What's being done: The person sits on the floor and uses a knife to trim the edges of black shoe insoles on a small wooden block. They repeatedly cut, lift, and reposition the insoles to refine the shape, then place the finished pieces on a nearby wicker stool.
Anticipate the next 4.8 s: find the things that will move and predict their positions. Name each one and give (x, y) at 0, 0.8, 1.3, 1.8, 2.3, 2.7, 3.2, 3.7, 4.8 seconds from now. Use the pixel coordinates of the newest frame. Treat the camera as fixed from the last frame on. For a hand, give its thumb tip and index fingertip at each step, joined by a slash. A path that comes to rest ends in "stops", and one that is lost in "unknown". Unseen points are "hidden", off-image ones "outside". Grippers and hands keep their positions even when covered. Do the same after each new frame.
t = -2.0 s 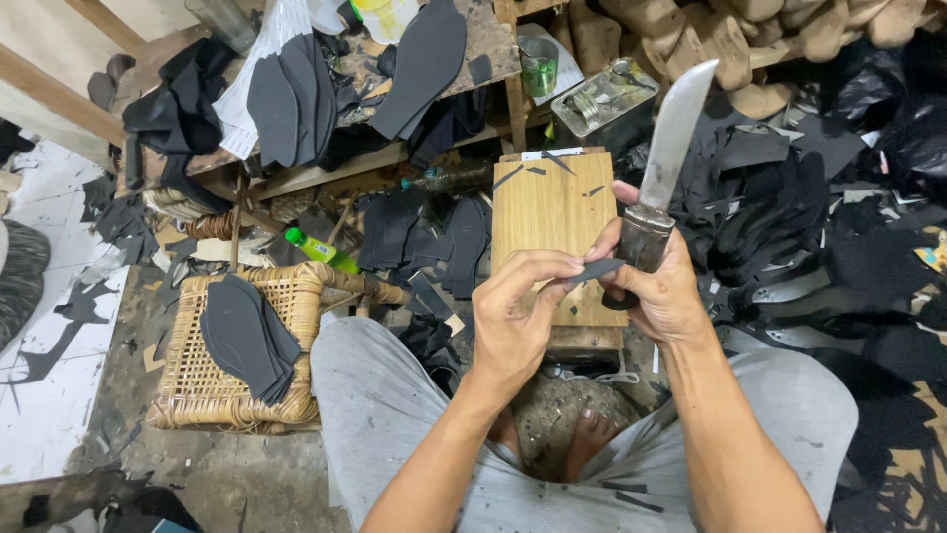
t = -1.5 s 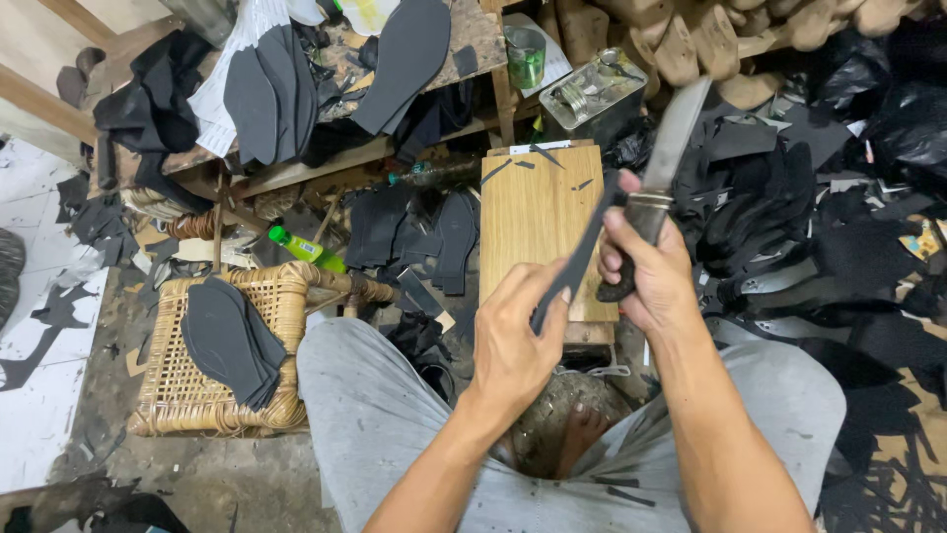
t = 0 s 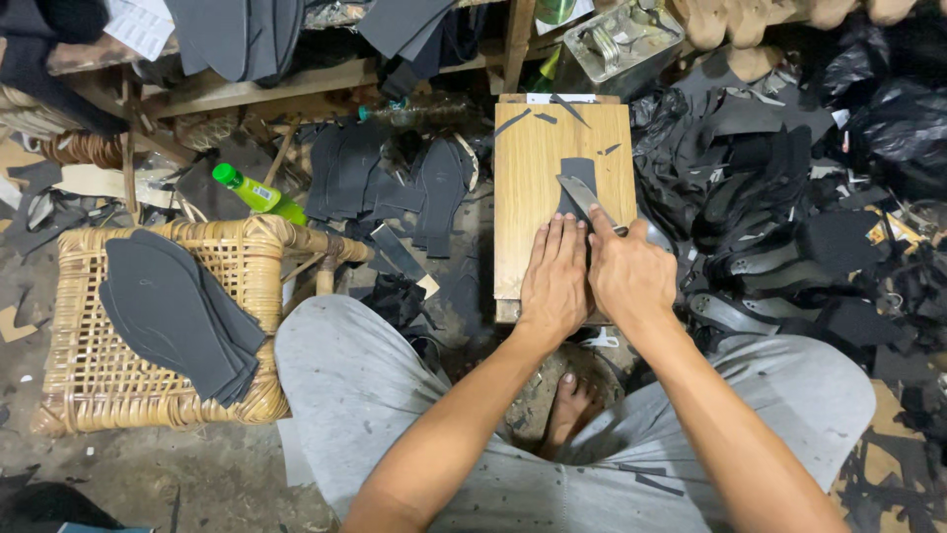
steel knife with dark handle: (608, 224) (596, 207) (591, 163) (629, 231) (625, 235) (612, 245) (608, 251) (604, 249) (620, 225)
black shoe insole: (577, 225) (574, 223) (573, 225) (557, 238) (544, 244) (545, 248) (543, 251) (547, 255) (547, 244)
left hand: (582, 270)/(576, 220) (583, 271)/(578, 219) (591, 273)/(573, 223) (589, 247)/(570, 198) (570, 260)/(565, 209) (572, 271)/(565, 215) (571, 271)/(566, 214) (581, 273)/(570, 221) (579, 259)/(570, 211)
right hand: (594, 240)/(596, 211) (583, 223)/(589, 193) (586, 175)/(588, 146) (621, 247)/(631, 209) (621, 260)/(636, 226) (612, 276)/(621, 241) (603, 281)/(610, 248) (592, 279)/(606, 249) (617, 248)/(622, 219)

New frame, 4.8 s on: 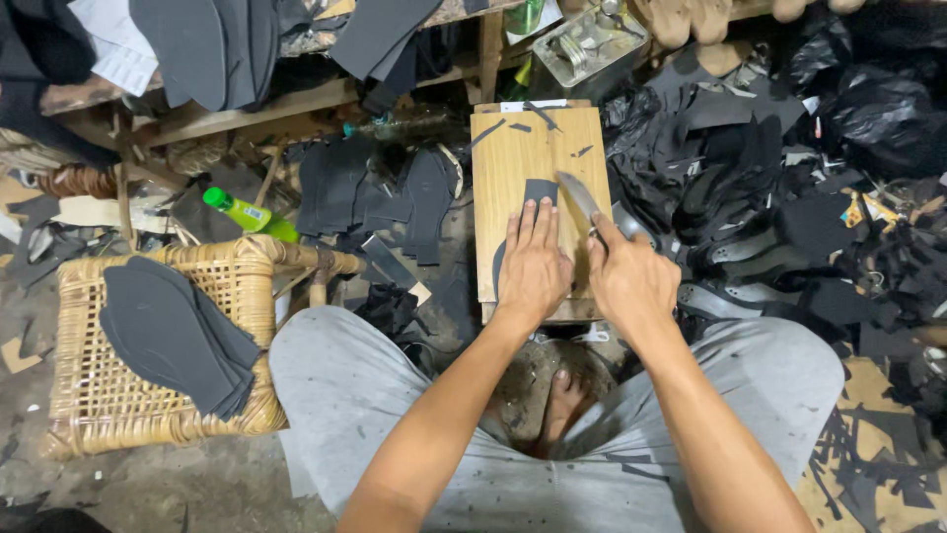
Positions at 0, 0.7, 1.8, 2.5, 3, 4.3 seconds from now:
steel knife with dark handle: (596, 222) (587, 237) (572, 185) (590, 237) (571, 207) (576, 231)
right hand: (595, 244)/(599, 216) (585, 258)/(587, 231) (571, 196)/(574, 178) (589, 256)/(589, 229) (564, 230)/(568, 202) (571, 256)/(575, 225)

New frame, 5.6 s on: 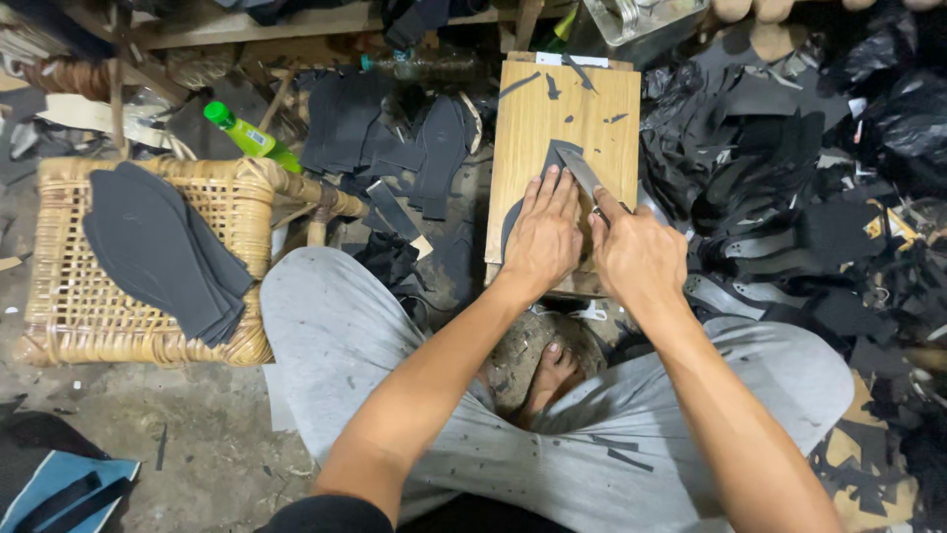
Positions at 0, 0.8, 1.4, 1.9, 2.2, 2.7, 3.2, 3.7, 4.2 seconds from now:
steel knife with dark handle: (598, 197) (595, 166) (597, 201) (588, 157) (607, 163) (601, 187) (606, 206) (600, 186) (606, 211)
right hand: (593, 217)/(600, 189) (595, 192)/(601, 168) (590, 223)/(597, 193) (573, 176)/(585, 150) (606, 187)/(612, 164) (591, 205)/(602, 179) (602, 230)/(611, 202) (589, 201)/(600, 177) (603, 233)/(611, 209)

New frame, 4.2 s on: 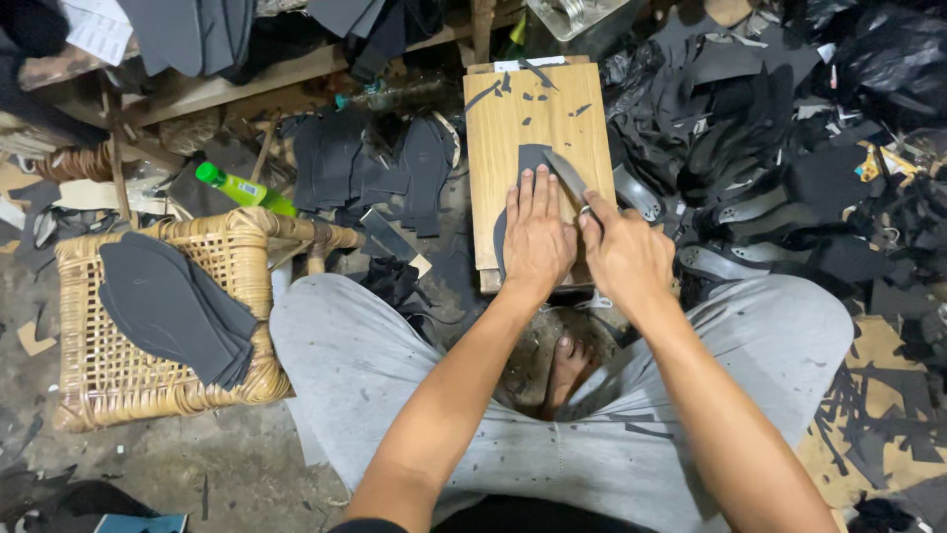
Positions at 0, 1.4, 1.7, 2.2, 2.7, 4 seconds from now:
steel knife with dark handle: (584, 198) (562, 156) (578, 200) (562, 156) (567, 169) (608, 142)
black shoe insole: (530, 215) (527, 216) (530, 218) (525, 214) (518, 218) (581, 217)
right hand: (586, 220)/(590, 196) (560, 173)/(566, 153) (577, 218)/(582, 192) (563, 172)/(569, 154) (567, 183)/(577, 163) (609, 148)/(596, 152)

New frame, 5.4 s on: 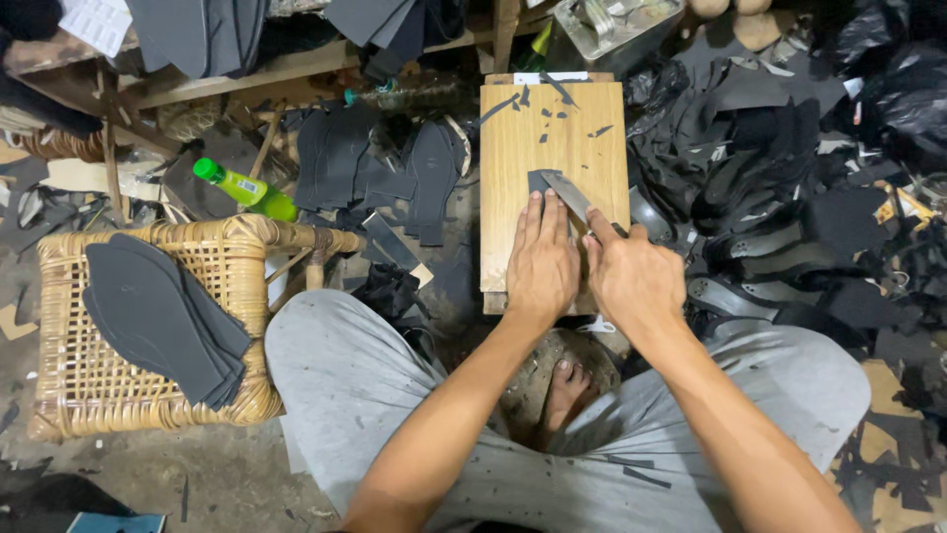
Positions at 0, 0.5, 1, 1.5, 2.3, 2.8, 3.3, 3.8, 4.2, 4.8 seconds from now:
steel knife with dark handle: (590, 218) (588, 185) (588, 214) (596, 197) (597, 230) (585, 192) (593, 235) (593, 226) (593, 193) (612, 244)
black shoe insole: (543, 238) (544, 239) (545, 241) (550, 242) (552, 242) (549, 244) (550, 246) (551, 245) (548, 246) (503, 242)
left hand: (572, 244)/(557, 203) (570, 240)/(560, 195) (572, 242)/(558, 201) (581, 245)/(563, 195) (586, 245)/(561, 198) (576, 245)/(571, 198) (582, 247)/(562, 205) (583, 244)/(564, 202) (576, 242)/(565, 199) (551, 257)/(554, 205)
right hand: (590, 242)/(595, 213) (590, 203)/(594, 180) (588, 234)/(592, 207) (596, 214)/(599, 191) (595, 252)/(602, 225) (579, 212)/(591, 192) (587, 254)/(598, 227) (590, 244)/(599, 217) (586, 217)/(599, 195) (611, 267)/(615, 237)

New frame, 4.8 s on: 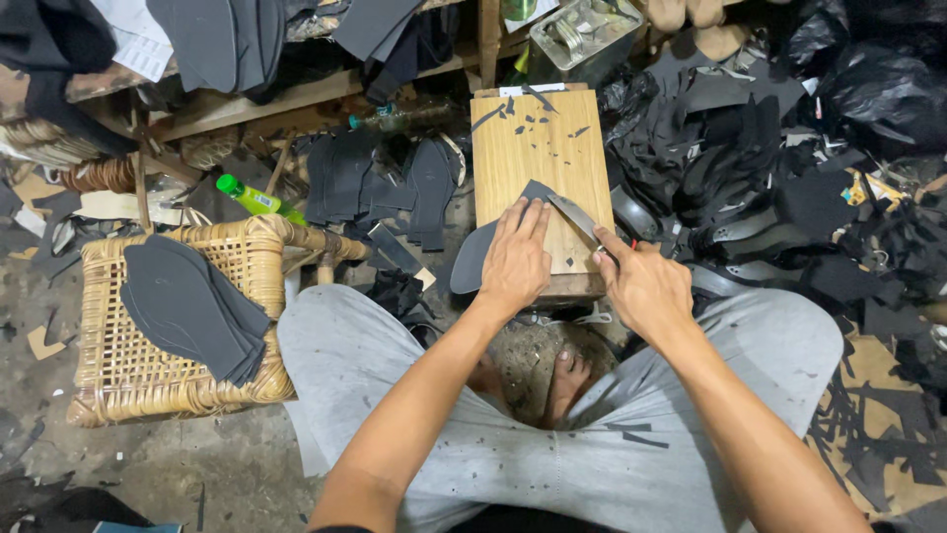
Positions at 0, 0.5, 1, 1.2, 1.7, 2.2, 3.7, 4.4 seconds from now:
steel knife with dark handle: (598, 235) (594, 230) (579, 220) (565, 208) (577, 214) (580, 220) (552, 201) (564, 204)
left hand: (544, 254)/(543, 205) (546, 259)/(543, 208) (544, 256)/(541, 206) (544, 255)/(542, 205) (546, 257)/(542, 209) (548, 257)/(542, 210) (541, 233)/(538, 202) (542, 248)/(538, 200)
right hand: (598, 255)/(601, 229) (597, 250)/(596, 224) (576, 238)/(577, 213) (568, 227)/(569, 204) (574, 233)/(574, 208) (584, 241)/(583, 217) (543, 217)/(552, 196) (559, 221)/(563, 196)

